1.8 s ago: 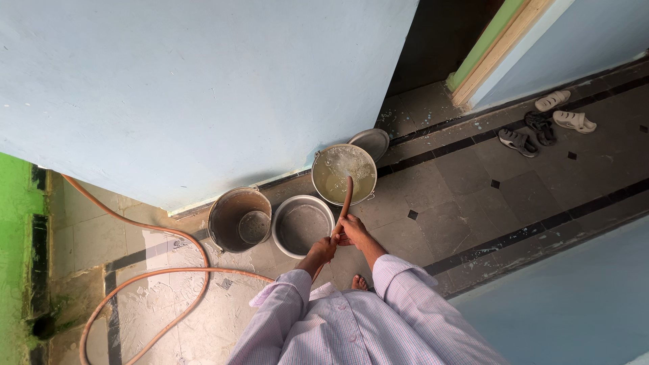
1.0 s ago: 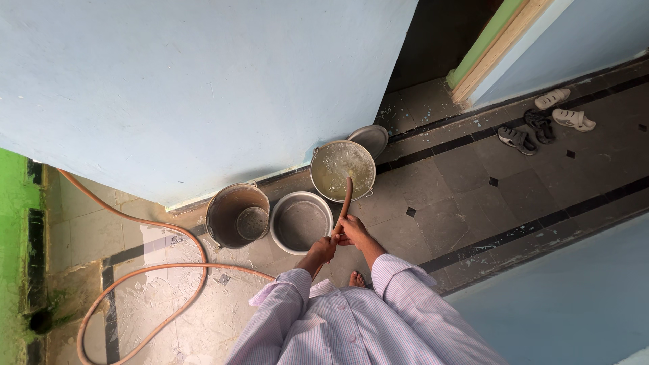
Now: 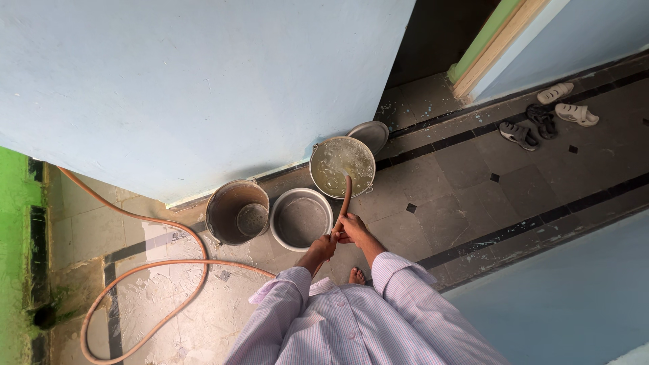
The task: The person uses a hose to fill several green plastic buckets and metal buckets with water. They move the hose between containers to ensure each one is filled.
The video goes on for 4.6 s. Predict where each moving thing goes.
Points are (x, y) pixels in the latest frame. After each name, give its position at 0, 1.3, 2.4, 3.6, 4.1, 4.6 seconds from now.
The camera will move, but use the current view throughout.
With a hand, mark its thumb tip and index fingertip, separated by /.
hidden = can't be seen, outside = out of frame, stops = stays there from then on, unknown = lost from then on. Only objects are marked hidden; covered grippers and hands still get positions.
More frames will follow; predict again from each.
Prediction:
orange garden hose: (343, 211) (346, 212) (340, 218) (285, 225) stops
left hand: (339, 231)/(332, 245) (342, 233)/(335, 247) (338, 241)/(333, 250) (290, 247)/(297, 258) stops
right hand: (340, 215)/(337, 220) (344, 216)/(340, 221) (340, 224)/(336, 228) (286, 241)/(287, 224) (286, 234)/(287, 226) (282, 235)/(282, 226)

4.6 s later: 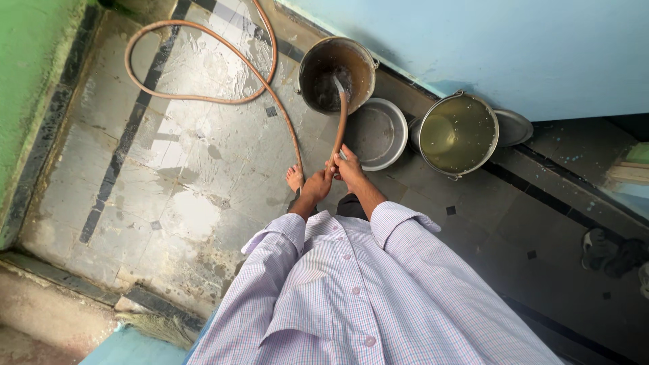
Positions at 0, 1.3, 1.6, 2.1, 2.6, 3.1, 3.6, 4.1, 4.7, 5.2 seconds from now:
orange garden hose: (338, 143) (313, 127) (311, 114) (308, 94) (310, 86) stops
left hand: (331, 166)/(326, 174) (306, 147)/(297, 142) (307, 121)/(299, 115) (295, 105)/(291, 95) (298, 93)/(289, 93) (295, 92)/(287, 94) (292, 94)/(286, 98) stops
right hand: (336, 153)/(339, 142) (326, 155)/(304, 135) (328, 112)/(312, 103) (323, 95)/(310, 83) (325, 88)/(313, 76) (321, 91)/(311, 76) (323, 90)/(311, 76) (324, 90)/(312, 75) (322, 92)/(313, 79) (322, 94)/(313, 81)

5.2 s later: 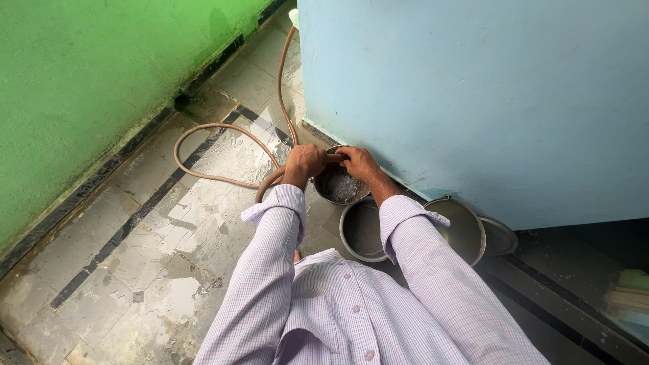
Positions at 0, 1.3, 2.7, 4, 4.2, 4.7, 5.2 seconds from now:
left hand: (319, 161)/(314, 163) (317, 163)/(312, 167) (320, 173)/(313, 175) stops

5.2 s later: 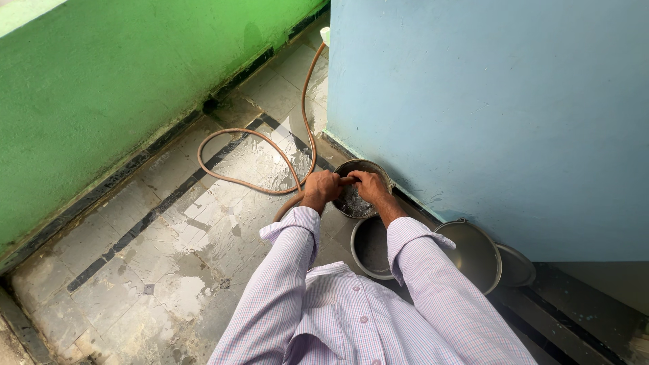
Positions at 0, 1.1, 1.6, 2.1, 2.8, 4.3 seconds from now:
orange garden hose: (346, 180) (341, 200) (345, 203) (346, 204) stops
left hand: (339, 186)/(332, 188) (336, 207)/(328, 208) (342, 213)/(329, 217) (343, 212)/(331, 216) (342, 212)/(331, 216) (341, 217)/(330, 222)
right hand: (355, 185)/(349, 177) (347, 197)/(355, 188) (345, 209)/(350, 197) (343, 211)/(351, 195) (343, 212)/(350, 197) (340, 217)/(349, 202)

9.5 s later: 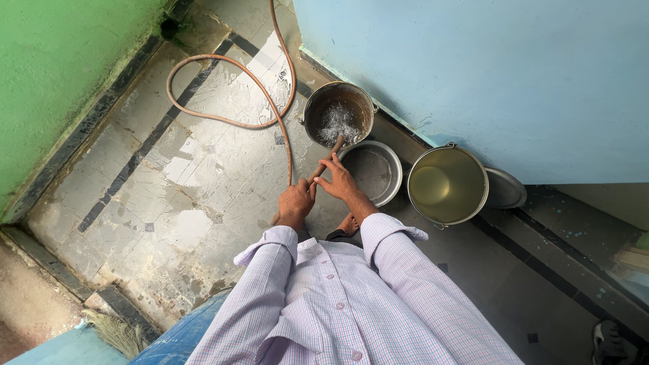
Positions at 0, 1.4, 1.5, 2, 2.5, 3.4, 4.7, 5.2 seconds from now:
orange garden hose: (318, 171) (319, 170) (319, 170) (320, 170) (318, 136) (316, 104) (311, 103) (309, 105)
left hand: (314, 185)/(305, 190) (315, 184)/(305, 189) (315, 184)/(305, 189) (315, 183)/(305, 188) (313, 144)/(303, 146) (308, 109)/(299, 111) (302, 110)/(289, 113) (300, 113)/(287, 117)
right hand: (315, 181)/(321, 162) (315, 181)/(322, 161) (316, 181)/(322, 161) (316, 180)/(323, 161) (321, 146)/(326, 126) (329, 113)/(331, 98) (328, 112)/(328, 96) (324, 113)/(325, 99)

